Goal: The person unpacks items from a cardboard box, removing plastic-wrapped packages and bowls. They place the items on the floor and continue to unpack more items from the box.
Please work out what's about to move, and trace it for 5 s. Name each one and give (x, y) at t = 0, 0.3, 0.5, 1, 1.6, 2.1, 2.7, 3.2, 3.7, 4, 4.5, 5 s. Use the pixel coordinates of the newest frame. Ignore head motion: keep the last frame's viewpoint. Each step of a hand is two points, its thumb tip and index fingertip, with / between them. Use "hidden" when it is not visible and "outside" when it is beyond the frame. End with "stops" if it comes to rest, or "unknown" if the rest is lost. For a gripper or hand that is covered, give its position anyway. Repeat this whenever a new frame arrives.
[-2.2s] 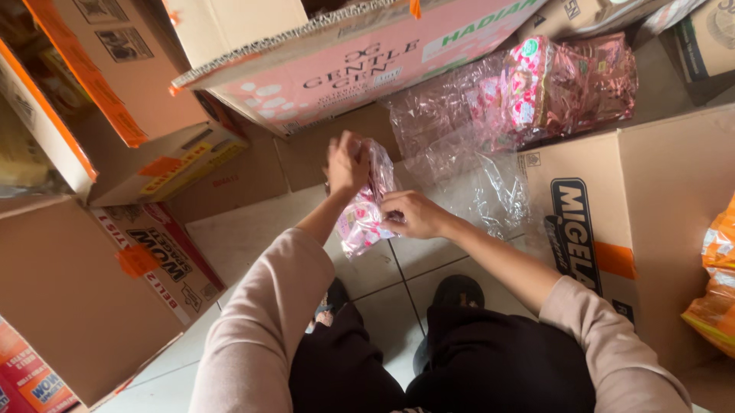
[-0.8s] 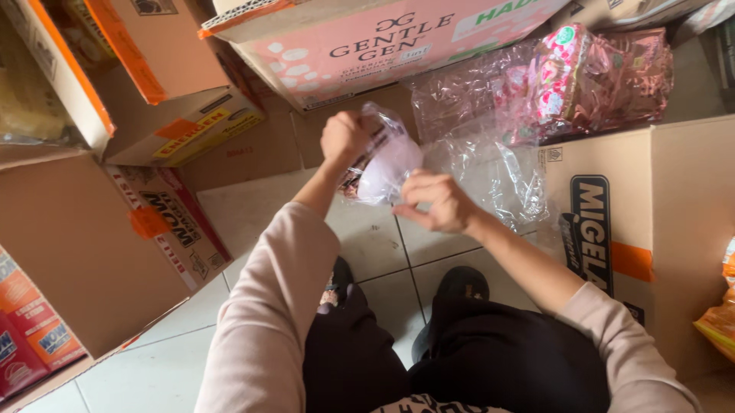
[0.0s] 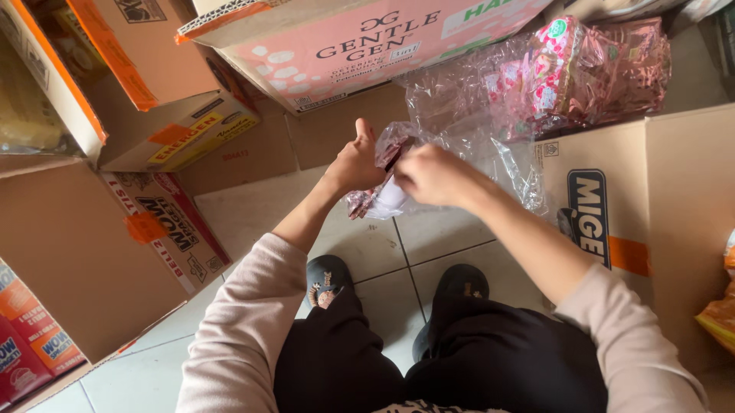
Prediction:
pale pink plastic bowl: (392, 193) (392, 189) (392, 191) (417, 202) (459, 156) (591, 78) outside outside hidden hidden hidden hidden
bundle of pink detergent sachets: (372, 184) (372, 184) (372, 185) (393, 184) (429, 184) (425, 166) (424, 167) (427, 165) (416, 172) (411, 174) (407, 167) (413, 144)
clear plastic bag: (390, 170) (395, 173) (395, 174) (422, 179) (453, 175) (452, 162) (447, 163) (442, 168) (436, 178) (431, 179) (441, 167) (457, 150)
left hand: (379, 170)/(367, 137) (383, 170)/(366, 134) (375, 166)/(365, 132) (382, 159)/(389, 119) (390, 137)/(398, 129) (396, 131)/(406, 132) (396, 135)/(413, 121) (407, 142)/(426, 113) (405, 162)/(425, 131) (405, 161)/(430, 137) (337, 109)/(347, 113) (363, 116)/(385, 123)
right hand: (407, 179)/(402, 176) (411, 181)/(389, 176) (400, 179)/(390, 175) (433, 195)/(428, 187) (491, 146)/(490, 149) (660, 99)/(670, 95) outside (459, 156)/(452, 148) (406, 187)/(406, 157) (402, 180)/(403, 152) (439, 164)/(441, 140) (483, 147)/(479, 115)

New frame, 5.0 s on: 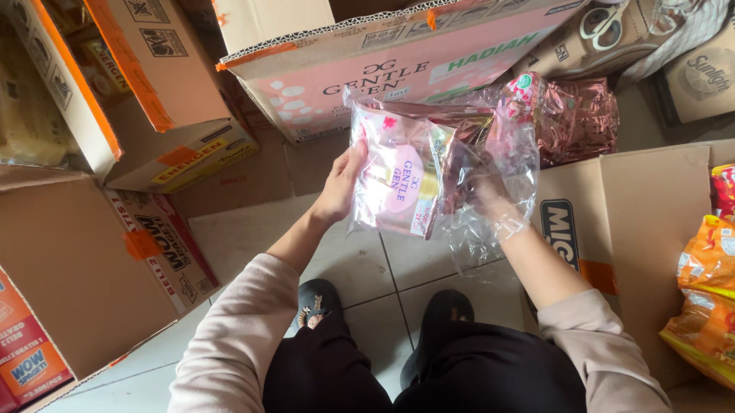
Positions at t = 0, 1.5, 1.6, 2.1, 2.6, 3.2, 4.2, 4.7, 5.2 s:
bundle of pink detergent sachets: (402, 172) (490, 199) (494, 201) (491, 196) (506, 188) (705, 97) (554, 127) stops
clear plastic bag: (442, 178) (460, 183) (453, 187) (445, 183) (428, 190) (309, 196) (338, 206) stops
pink Gentle Gen cardboard box: (377, 55) (377, 55) (377, 55) (377, 55) (377, 55) (377, 55) (377, 55) outside outside
left hand: (358, 146)/(377, 152) (408, 148)/(394, 111) (454, 172)/(446, 123) (488, 197)/(477, 181) (426, 193)/(419, 188) (369, 165)/(360, 171) (435, 119)/(439, 83) (424, 1)/(398, 5) (401, 14)/(397, 2)
right hand: (465, 176)/(461, 147) (511, 183)/(505, 139) (507, 191)/(503, 145) (507, 188)/(506, 135) (544, 178)/(542, 143) (627, 98)/(660, 62) (504, 124)/(501, 76) outside (429, 78)/(433, 39)

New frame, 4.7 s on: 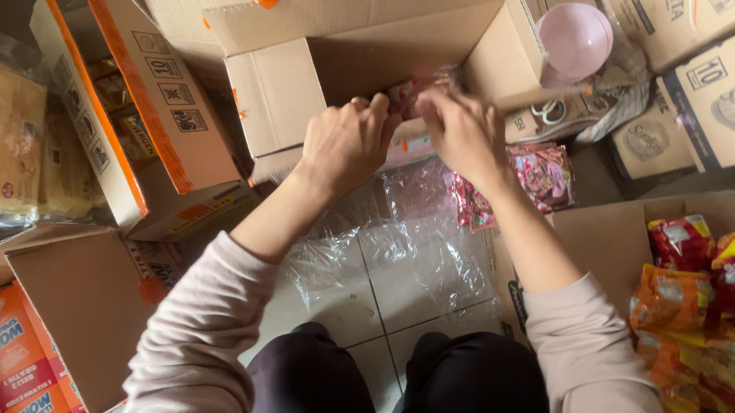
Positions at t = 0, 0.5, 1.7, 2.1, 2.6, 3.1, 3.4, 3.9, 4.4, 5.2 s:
bundle of pink detergent sachets: (419, 94) (419, 94) (437, 114) (432, 121) (467, 46) (399, 134) (391, 217) (367, 272) (365, 268) (374, 288)
clear plastic bag: (425, 89) (425, 89) (445, 109) (439, 118) (482, 43) (426, 133) (415, 222) (373, 269) (370, 263) (379, 282)
mint green plastic bowl: hidden hidden hidden hidden (494, 48) (418, 103) (438, 202) hidden hidden hidden
pink Gentle Gen cardboard box: (379, 86) (378, 90) (401, 115) (400, 114) (392, 105) (402, 114) stops
left hand: (394, 118)/(376, 118) (384, 104)/(381, 93) (453, 128)/(450, 113) (461, 129)/(447, 124) (456, 57)/(436, 83) (369, 119)/(384, 144) (411, 224)/(404, 232) (395, 251)/(390, 249) (364, 239)/(366, 227) (368, 246)/(363, 241)
right hand: (423, 109)/(422, 102) (406, 158)/(410, 124) (410, 198)/(424, 147) (407, 197)/(423, 151) (398, 166)/(416, 135) (467, 180)/(474, 164) (467, 276)/(456, 253) (385, 282)/(367, 229) (390, 267)/(382, 240) (381, 298)/(381, 275)

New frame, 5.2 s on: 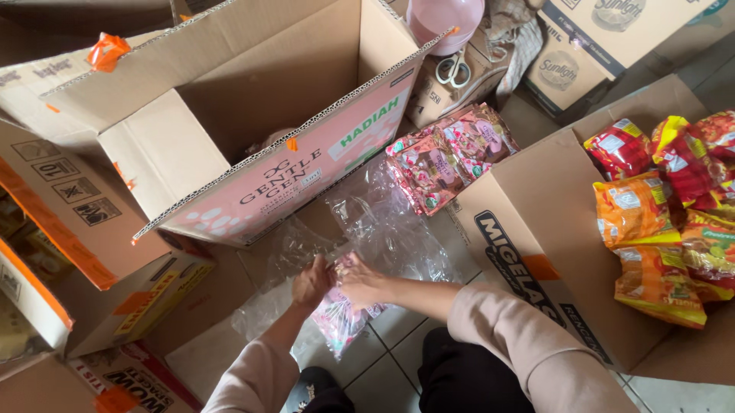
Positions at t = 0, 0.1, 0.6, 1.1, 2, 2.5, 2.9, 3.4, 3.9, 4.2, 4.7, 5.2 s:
bundle of pink detergent sachets: (342, 307) (340, 304) (322, 291) (318, 299) (325, 277) (328, 273) (328, 276) (330, 274) (335, 271) (336, 271) (336, 272) (344, 277)
clear plastic bag: (342, 301) (340, 297) (322, 287) (326, 282) (334, 259) (337, 251) (342, 249) (349, 247) (349, 255) (348, 254) (348, 258) (359, 264)
left hand: (330, 267)/(324, 263) (324, 270)/(319, 266) (297, 264)/(295, 258) (305, 249)/(306, 250) (353, 243)/(346, 239) (348, 246)/(342, 246) (340, 251)/(335, 253) (342, 261)/(337, 262) (310, 258)/(300, 253) (299, 269)/(288, 279) (296, 278)/(312, 284) (297, 275)/(311, 282)
right hand: (357, 314)/(351, 292) (357, 302)/(358, 299) (335, 314)/(352, 310) (329, 248)/(332, 255) (360, 218)/(351, 225) (366, 252)/(355, 237) (371, 221)/(370, 219) (378, 206)/(377, 208) (357, 262)/(339, 231) (341, 257)/(340, 226) (341, 242)/(338, 234) (357, 252)/(362, 224)

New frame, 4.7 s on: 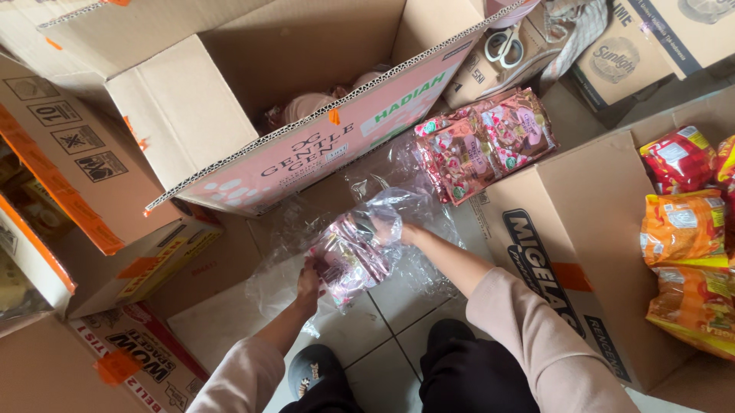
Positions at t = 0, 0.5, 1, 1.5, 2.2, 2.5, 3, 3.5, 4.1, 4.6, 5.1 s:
bundle of pink detergent sachets: (351, 255) (361, 258) (353, 232) (358, 216) (370, 208) (377, 206) (391, 189) (406, 168) (375, 208) (362, 215) (356, 205)
clear plastic bag: (365, 241) (377, 247) (380, 226) (360, 213) (336, 219) (314, 230) (284, 247) (289, 250) (272, 251) stops
mint green plastic bowl: hidden hidden (395, 217) (408, 208) (423, 203) (431, 202) (447, 190) (469, 175) (424, 199) (415, 214) (472, 152)
left hand: (309, 256)/(325, 264) (311, 254)/(324, 261) (301, 231)/(310, 237) (279, 228)/(287, 236) (263, 239)/(267, 242) (250, 242)/(253, 248) (208, 264)/(207, 268) (232, 260)/(208, 260) (326, 211)/(361, 210) (320, 211)/(358, 197) (348, 203)/(377, 190)
right hand: (360, 225)/(356, 215) (377, 237)/(383, 207) (395, 218)/(399, 195) (412, 216)/(407, 198) (425, 214)/(410, 188) (434, 211)/(422, 199) (451, 201)/(434, 180) (468, 186)/(452, 163) (429, 211)/(417, 187) (424, 204)/(421, 176) (501, 149)/(518, 115)

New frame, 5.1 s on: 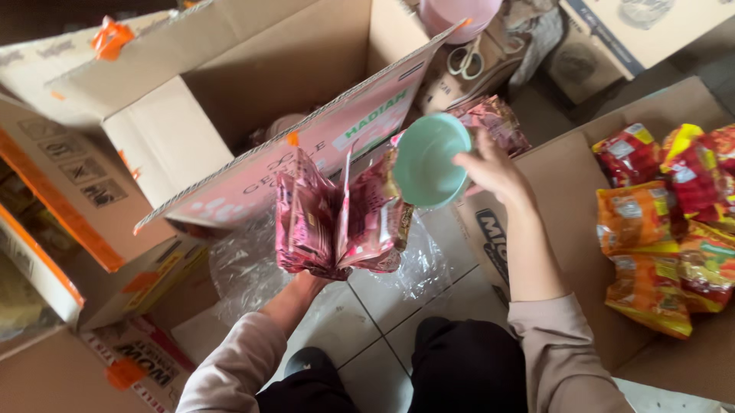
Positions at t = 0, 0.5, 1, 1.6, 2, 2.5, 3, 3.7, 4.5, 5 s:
bundle of pink detergent sachets: (341, 215) (385, 205) (374, 206) (413, 188) (430, 140) (443, 146) (425, 156) stops
mint green plastic bowl: (433, 161) (484, 95) outside outside outside outside outside outside hidden hidden
orange-taped Energen cardboard box: (75, 218) (75, 218) (75, 218) (75, 218) (75, 218) (75, 218) (75, 218) (80, 202) (123, 203) (109, 213)
left hand: (321, 214)/(349, 201) (397, 189)/(409, 181) (404, 185)/(402, 176) (419, 179)/(396, 157) (494, 147)/(483, 117) (409, 143)/(407, 115) (279, 169)/(265, 142) (73, 253)/(100, 243) (131, 224)/(122, 224) (101, 223)/(106, 227)
right hand: (456, 157)/(471, 125) (502, 105)/(511, 103) (470, 49)/(458, 55) (430, 181)/(422, 187) (496, 129)/(486, 130) (493, 118)/(490, 117) (422, 90)/(447, 60) (161, 286)/(133, 267) (134, 226)/(148, 205) (133, 230)/(143, 207)

